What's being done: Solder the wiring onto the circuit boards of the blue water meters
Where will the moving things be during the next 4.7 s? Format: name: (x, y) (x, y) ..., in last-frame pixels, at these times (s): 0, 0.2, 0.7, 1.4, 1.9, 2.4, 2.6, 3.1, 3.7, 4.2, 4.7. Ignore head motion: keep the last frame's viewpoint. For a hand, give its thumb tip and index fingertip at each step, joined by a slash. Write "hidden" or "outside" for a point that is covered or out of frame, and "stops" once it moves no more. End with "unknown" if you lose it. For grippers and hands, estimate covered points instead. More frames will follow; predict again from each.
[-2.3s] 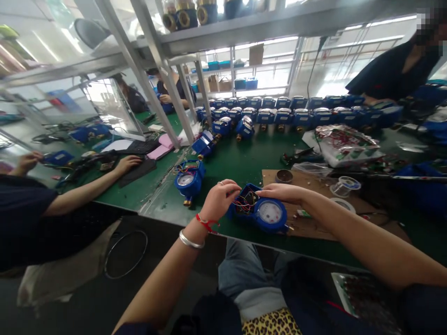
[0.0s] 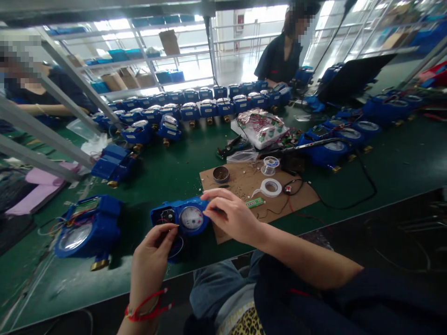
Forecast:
dark-handled cutting pliers: (215, 190) (215, 190) (215, 190) (215, 190) (220, 197) (205, 208) (166, 249) (160, 260) (159, 261) (162, 256) (165, 256)
left hand: (178, 230)/(176, 227) (173, 232)/(171, 225) (163, 236)/(165, 234) (156, 242)/(162, 238) (155, 244)/(158, 240) (153, 246)/(160, 246) (155, 246)/(161, 245) (151, 251)/(156, 249) (152, 252)/(158, 250) (156, 251)/(164, 248) (161, 247)/(167, 243)
right hand: (207, 213)/(208, 217) (244, 208)/(243, 210) (230, 212)/(220, 194) (232, 205)/(232, 204) (238, 202)/(226, 188) (219, 208)/(216, 202) (191, 247)/(189, 241) (186, 255)/(187, 254) (185, 257)/(187, 256) (192, 251)/(187, 244) (206, 220)/(198, 213)

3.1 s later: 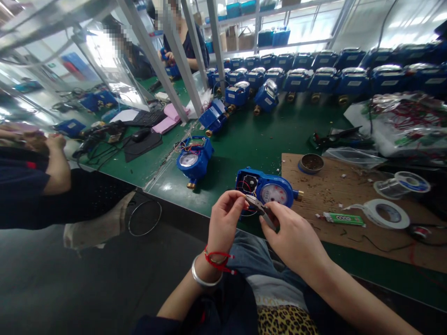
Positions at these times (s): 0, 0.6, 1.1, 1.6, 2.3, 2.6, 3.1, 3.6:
dark-handled cutting pliers: (263, 211) (261, 212) (265, 209) (374, 219) (281, 205) (273, 203) stops
left hand: (244, 198)/(245, 199) (245, 199)/(246, 200) (247, 201)/(249, 201) (247, 199)/(250, 199) (255, 191)/(256, 193) stops
right hand: (264, 219)/(264, 218) (262, 220)/(262, 220) (270, 219)/(266, 211) (334, 205)/(324, 192) (284, 213)/(282, 204) (281, 210)/(279, 204) (278, 210)/(278, 203) (277, 209)/(277, 206)

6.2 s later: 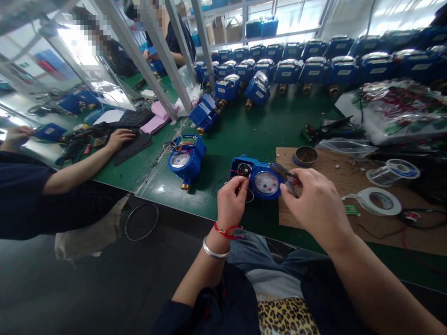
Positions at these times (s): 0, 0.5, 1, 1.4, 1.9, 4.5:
dark-handled cutting pliers: (288, 180) (301, 181) (307, 190) stops
left hand: (247, 182)/(250, 184) (242, 186)/(246, 184) (242, 186)/(244, 183) (243, 186)/(243, 185) (245, 185)/(242, 185) (231, 193)/(231, 196)
right hand: (285, 186)/(290, 175) (299, 184)/(306, 172) (249, 183)/(242, 180) (250, 181)/(242, 179) (248, 179)/(243, 178) (357, 139)/(365, 141)

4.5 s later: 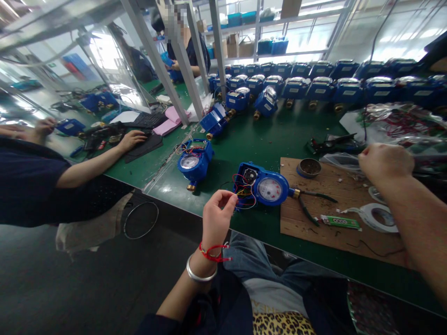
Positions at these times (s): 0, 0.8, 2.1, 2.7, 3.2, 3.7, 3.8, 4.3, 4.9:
round metal tin of flux: (309, 168) (309, 168) (309, 168) (309, 168) (309, 168) (309, 168) (308, 169) (300, 160) (255, 195)
left hand: (237, 196)/(237, 199) (237, 195)/(237, 199) (240, 198)/(234, 189) (238, 197)/(236, 191) (239, 198)/(241, 197) (238, 196)/(239, 195) (238, 195)/(239, 195) (239, 194)/(239, 194) (242, 198)/(241, 200)
right hand: (360, 156)/(368, 158) (248, 185)/(247, 184) (236, 193)/(240, 187) (241, 192)/(244, 196) (245, 190)/(245, 197) (302, 170)/(321, 151) (299, 175)/(319, 155) (289, 173)/(308, 136) (259, 207)/(251, 184)

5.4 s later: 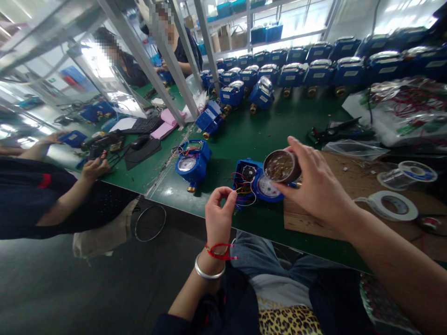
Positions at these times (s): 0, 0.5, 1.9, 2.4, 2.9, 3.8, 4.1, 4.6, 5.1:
round metal tin of flux: (281, 167) (309, 161) stops
black soldering iron: hidden hidden hidden (354, 189) (324, 192) (320, 194) (318, 195) (316, 196) (320, 195)
right hand: (276, 182)/(287, 139) (303, 168)/(323, 145) unknown

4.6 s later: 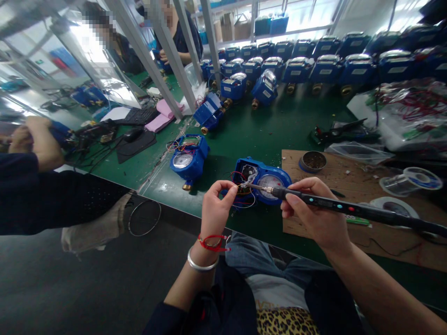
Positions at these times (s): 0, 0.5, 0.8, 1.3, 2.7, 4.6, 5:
black soldering iron: (323, 203) (329, 203) (326, 203) (325, 204) (352, 208) hidden hidden
left hand: (235, 187)/(235, 189) (235, 187)/(235, 189) (235, 187)/(235, 189) (234, 187)/(234, 189) (235, 187)/(235, 189) (236, 195)/(237, 193) (244, 191)/(245, 191)
right hand: (286, 196)/(291, 192) (293, 196)/(299, 192) (289, 197)/(295, 192) (289, 198)/(294, 193) (311, 198)/(318, 193) unknown

